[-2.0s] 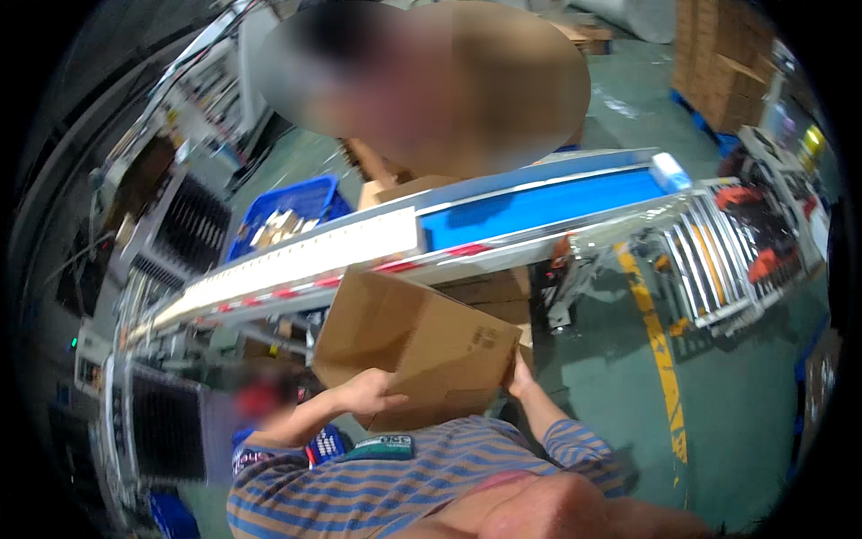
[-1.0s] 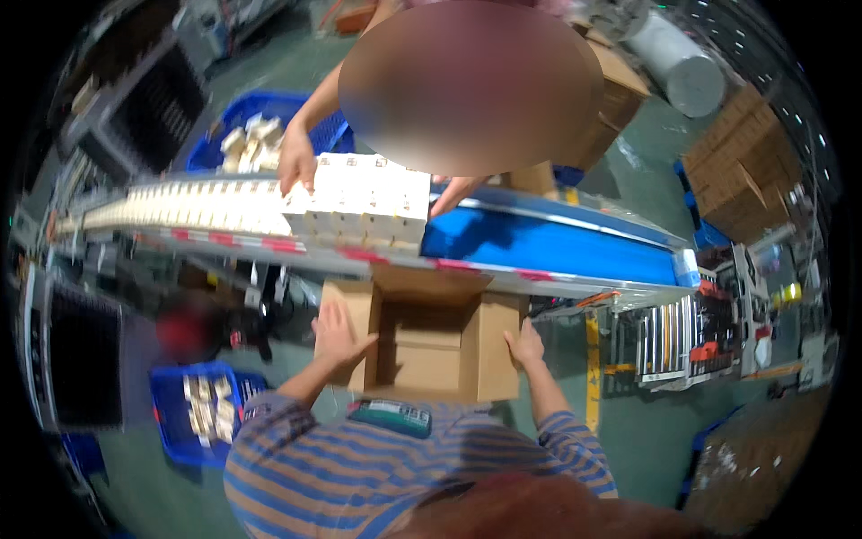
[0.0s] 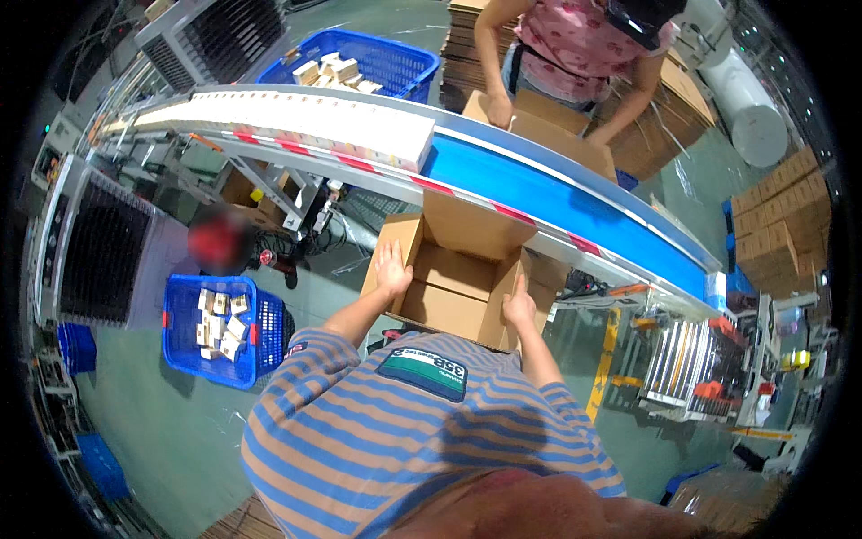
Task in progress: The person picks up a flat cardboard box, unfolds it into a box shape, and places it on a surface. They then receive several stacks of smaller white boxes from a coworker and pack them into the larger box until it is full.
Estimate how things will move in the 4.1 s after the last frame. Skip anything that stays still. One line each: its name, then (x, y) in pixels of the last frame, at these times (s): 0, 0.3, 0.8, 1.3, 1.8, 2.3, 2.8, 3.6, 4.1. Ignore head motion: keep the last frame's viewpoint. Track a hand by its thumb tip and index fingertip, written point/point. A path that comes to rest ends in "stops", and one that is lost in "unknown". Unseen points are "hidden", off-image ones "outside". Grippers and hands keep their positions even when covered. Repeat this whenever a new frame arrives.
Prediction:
right hand: (505, 297)/(522, 275) (517, 217)/(521, 187) (430, 353)/(412, 330) (491, 247)/(512, 219) (510, 296)/(524, 269) (505, 295)/(524, 269) (503, 296)/(523, 271) (634, 462)/(616, 228) (605, 373)/(602, 276)

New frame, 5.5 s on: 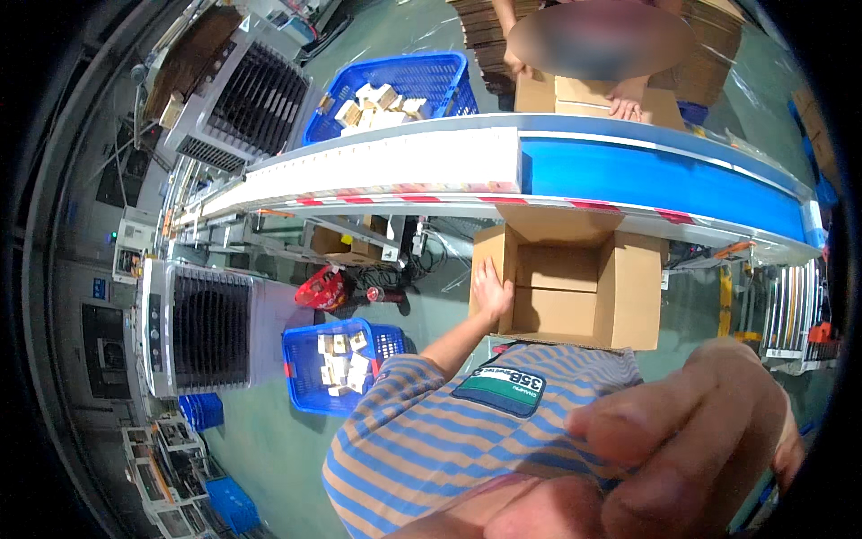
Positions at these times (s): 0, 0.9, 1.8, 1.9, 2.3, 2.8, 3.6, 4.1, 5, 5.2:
stack of small white boxes: hidden hidden (545, 172) (545, 172) (545, 172) (620, 152) (522, 129) (569, 140) (556, 317) (551, 312)
left hand: (506, 283)/(485, 257) (509, 280)/(488, 254) (507, 282)/(486, 257) (507, 283)/(485, 258) (504, 285)/(481, 260) (573, 170)/(545, 137) (448, 124)/(453, 131) (480, 127)/(505, 139) (551, 303)/(542, 274) (528, 259)/(519, 240)
right hand: (636, 483)/(666, 435) (617, 496)/(649, 426) (557, 524)/(581, 441) (594, 511)/(624, 415) (519, 450)/(522, 336) (629, 165)/(664, 137) (566, 134)/(577, 122) (656, 141)/(640, 141) (566, 296)/(579, 281) (568, 265)/(573, 248)

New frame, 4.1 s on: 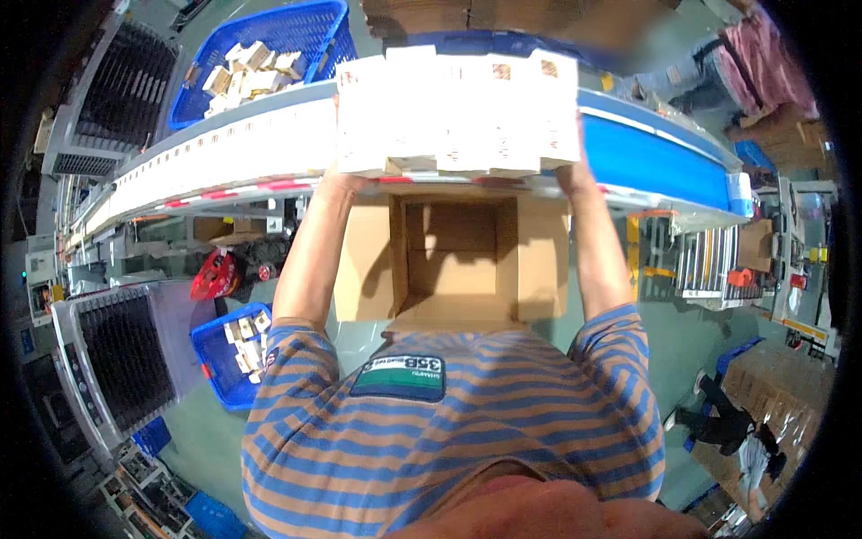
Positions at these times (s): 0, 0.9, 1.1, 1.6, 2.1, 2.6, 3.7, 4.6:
stack of small white boxes: (455, 115) (453, 283) (446, 280) stops
stack of small white boxes: hidden (357, 136) (357, 136) (382, 130) (448, 246) (450, 238) (437, 221) (437, 221)
stack of small white boxes: hidden hidden hidden hidden (305, 139) (305, 139) (343, 135) (253, 145)
left hand: (342, 98)/(377, 104) (445, 268)/(432, 237) (413, 236)/(401, 214) (345, 124)/(339, 113) (420, 249)/(399, 214) (449, 258)/(443, 223) (327, 135)/(293, 118) (196, 128)/(217, 134)
right hand: (570, 107)/(546, 100) (461, 259)/(473, 241) (459, 239)/(464, 216) (430, 136)/(457, 97) (480, 253)/(513, 211) (453, 263)/(463, 236) (412, 139)/(433, 97) (321, 113)/(333, 103)

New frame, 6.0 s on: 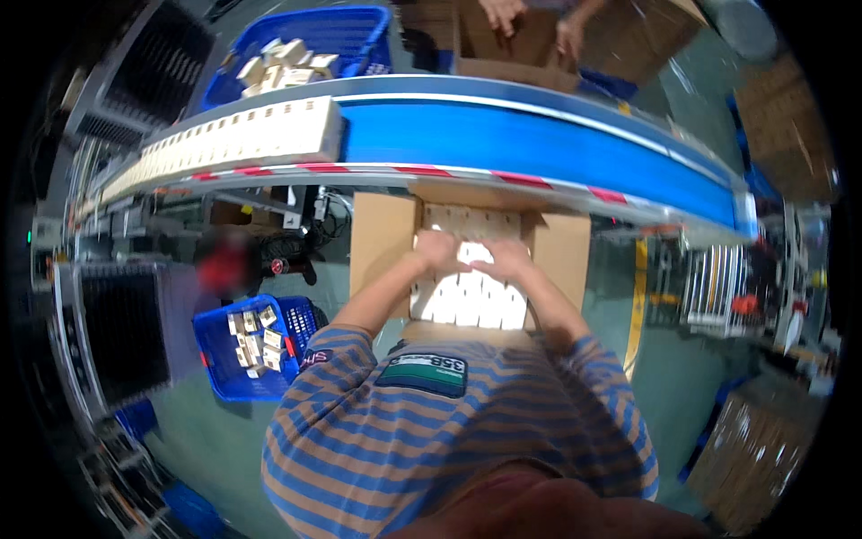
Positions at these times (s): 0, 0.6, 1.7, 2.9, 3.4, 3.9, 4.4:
brown cardboard box: (469, 265) (469, 265) (469, 265) (471, 259) (440, 265) (473, 273) (471, 267)
stack of small white boxes: (290, 132) (332, 133) (484, 234) hidden hidden hidden hidden
left hand: (466, 269)/(453, 246) (295, 126)/(280, 122) (463, 241)/(455, 207) (465, 299)/(460, 253) (432, 265)/(410, 234) (433, 246)/(433, 232) (423, 226)/(424, 221)
right hand: (475, 264)/(478, 241) (476, 163)/(486, 146) (502, 238)/(508, 217) (509, 272)/(517, 248) (471, 267)/(487, 229) (511, 266)/(534, 259) (521, 271)/(548, 268)

